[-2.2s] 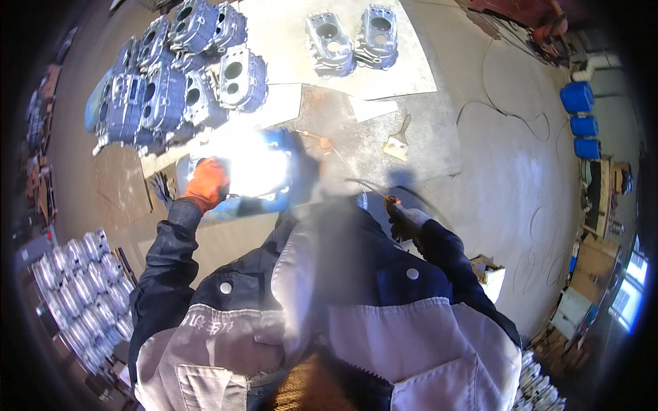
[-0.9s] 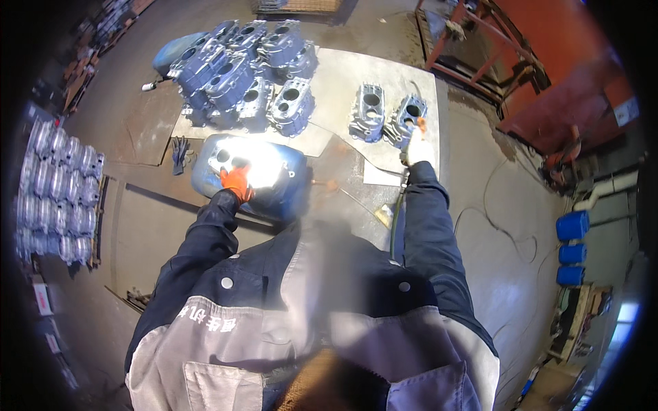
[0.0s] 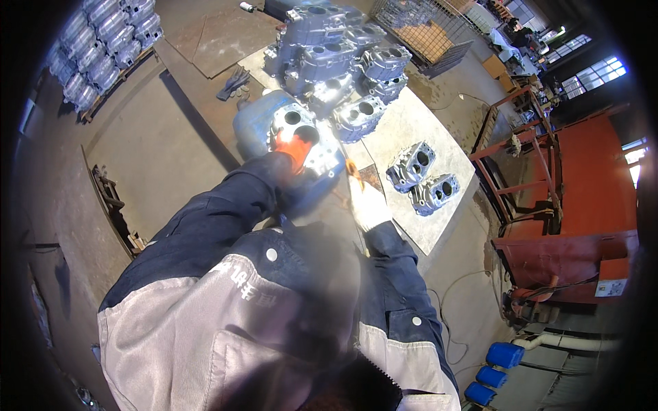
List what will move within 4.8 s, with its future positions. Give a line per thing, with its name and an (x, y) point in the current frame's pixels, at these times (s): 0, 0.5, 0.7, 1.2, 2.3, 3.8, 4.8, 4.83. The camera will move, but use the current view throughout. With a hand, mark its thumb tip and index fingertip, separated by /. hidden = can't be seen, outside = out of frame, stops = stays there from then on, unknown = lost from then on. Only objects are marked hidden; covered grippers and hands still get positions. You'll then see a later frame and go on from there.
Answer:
silver cast aluminum gearbox housing: (306, 139) (306, 145) (305, 144) (305, 147) (303, 145) (305, 157) stops
orange air blow gun with long nozzle and hose: (353, 172) (378, 238) (378, 250) (359, 262) (365, 261) (355, 248) stops
left hand: (297, 169)/(305, 146) (274, 167)/(273, 135) (288, 164)/(298, 139) (287, 155)/(294, 143) (286, 155)/(292, 142) (269, 153)/(280, 148) (266, 161)/(274, 153) (266, 161)/(275, 153)
right hand: (351, 184)/(353, 186) (386, 248)/(376, 256) (388, 258)/(375, 266) (366, 263)/(353, 262) (378, 261)/(363, 252) (365, 248)/(353, 242) stops

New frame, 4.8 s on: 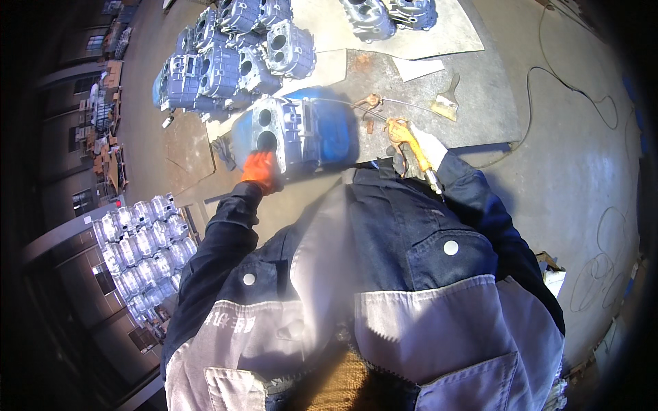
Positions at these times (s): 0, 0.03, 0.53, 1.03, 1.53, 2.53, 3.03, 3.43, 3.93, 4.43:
orange air blow gun with long nozzle and hose: (401, 134) (401, 134) (396, 132) (396, 131) (399, 132) (398, 142) (401, 145) (404, 143) (409, 152) (401, 152)
right hand: (408, 126)/(393, 128) (407, 127)/(393, 129) (405, 124)/(387, 131) (406, 121)/(389, 127) (406, 124)/(390, 129) (404, 135)/(389, 139) (409, 136)/(394, 141) (408, 137)/(393, 143) (415, 143)/(400, 148) (410, 143)/(395, 149)

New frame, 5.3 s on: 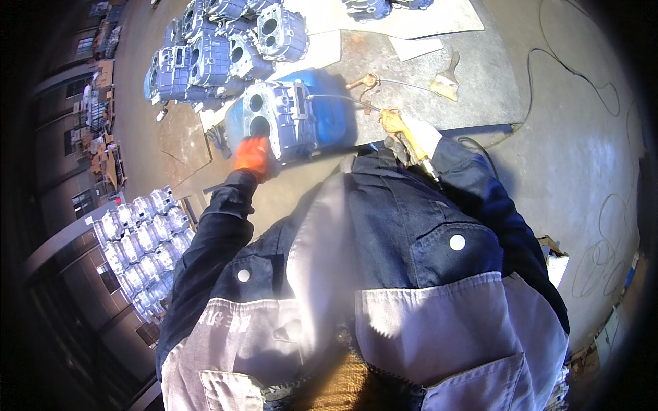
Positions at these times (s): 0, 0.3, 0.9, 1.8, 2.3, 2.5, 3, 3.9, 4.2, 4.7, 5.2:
silver cast aluminum gearbox housing: (279, 119) (278, 120) (278, 118) (267, 118) (267, 115) (246, 119) (252, 117) (243, 123) stops
orange air blow gun with long nozzle and hose: (394, 123) (390, 121) (385, 111) (396, 104) (370, 88) (377, 94) (277, 102) (377, 116) (374, 114) (387, 126) (379, 127)
left hand: (270, 158)/(263, 146) (264, 149)/(262, 145) (266, 150)/(262, 146) (280, 135)/(269, 124) (259, 120)/(254, 105) (248, 113)/(243, 103) (299, 120)/(299, 117) (264, 137)/(268, 132) stops
right hand: (399, 115)/(385, 119) (399, 105)/(384, 121) (393, 99)/(379, 116) (408, 95)/(386, 101) (382, 102)/(374, 103) (393, 110)/(371, 104) (288, 115)/(308, 126) (386, 107)/(372, 116) (384, 104)/(368, 111) (397, 113)/(380, 119) (388, 112)/(370, 121)

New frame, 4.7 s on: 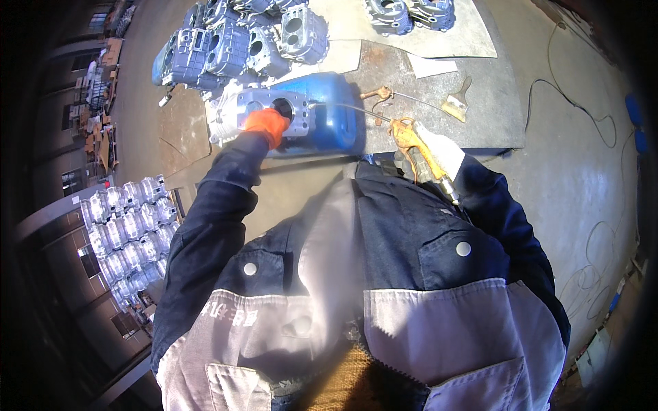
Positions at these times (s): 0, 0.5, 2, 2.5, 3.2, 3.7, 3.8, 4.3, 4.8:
orange air blow gun with long nozzle and hose: (406, 137) (401, 136) (398, 131) (404, 140) (407, 142) (404, 141) (403, 141) (401, 135) (401, 124)

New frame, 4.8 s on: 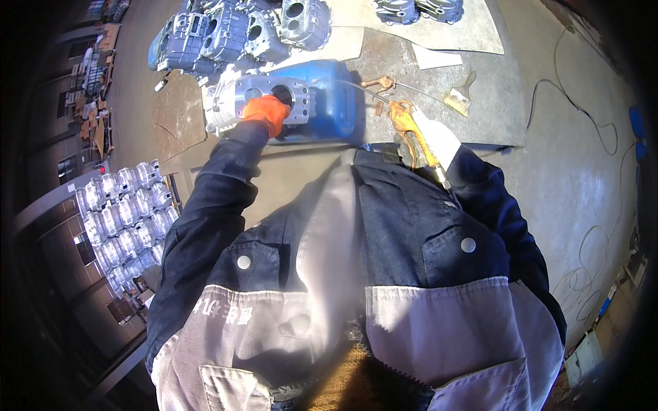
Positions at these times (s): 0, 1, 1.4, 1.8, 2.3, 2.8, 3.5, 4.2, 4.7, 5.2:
silver cast aluminum gearbox housing: (257, 102) (279, 106) (277, 104) (276, 102) (279, 98) (273, 102) (262, 108) (280, 101) stops
orange air blow gun with long nozzle and hose: (403, 118) (448, 114) (373, 135) (374, 104) (372, 114) (391, 117) (313, 113) (403, 92) (402, 128) (395, 129)
left hand: (274, 121)/(280, 115) (259, 92)/(266, 87) (247, 106)/(248, 95) (276, 125)/(259, 103) (284, 115)/(266, 98) (263, 123)/(246, 108) (244, 133)/(235, 125) (296, 114)/(270, 104) (264, 113)/(264, 100) (264, 112)/(264, 100)
right hand: (412, 111)/(394, 122) (462, 112)/(438, 106) (376, 129)/(364, 128) (370, 120)/(381, 121) (375, 128)/(389, 130) (402, 110)/(382, 121) (310, 113)/(323, 123) (408, 87)/(392, 96) (414, 115)/(397, 125) (412, 114)/(394, 122)

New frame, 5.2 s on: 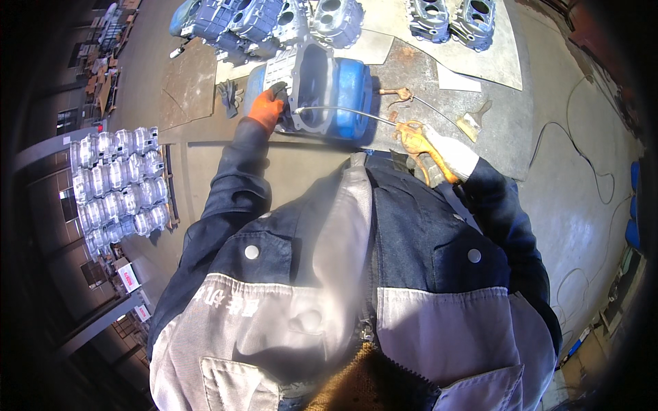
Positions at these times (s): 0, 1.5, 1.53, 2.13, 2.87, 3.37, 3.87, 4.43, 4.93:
silver cast aluminum gearbox housing: (298, 90) (270, 90) (258, 93) (267, 93) (263, 93) (262, 92) (285, 101) (261, 87) (283, 226)
orange air blow gun with long nozzle and hose: (414, 140) (407, 106) (404, 104) (362, 94) (350, 87) (361, 80) (437, 114) (180, 117) outside
left hand: (283, 97)/(285, 85) (273, 111)/(255, 100) (281, 111)/(264, 99) (266, 101)/(257, 94) (263, 101)/(251, 94) (254, 102)/(256, 97) (293, 138)/(293, 120) (293, 109)/(296, 106) (289, 230)/(292, 230)
right hand: (434, 129)/(413, 133) (421, 99)/(402, 112) (417, 98)/(399, 111) (371, 87)/(364, 93) (352, 74)/(354, 104) (366, 78)/(370, 92) (437, 102)/(430, 106) (219, 113)/(224, 97) (273, 129)/(273, 112)

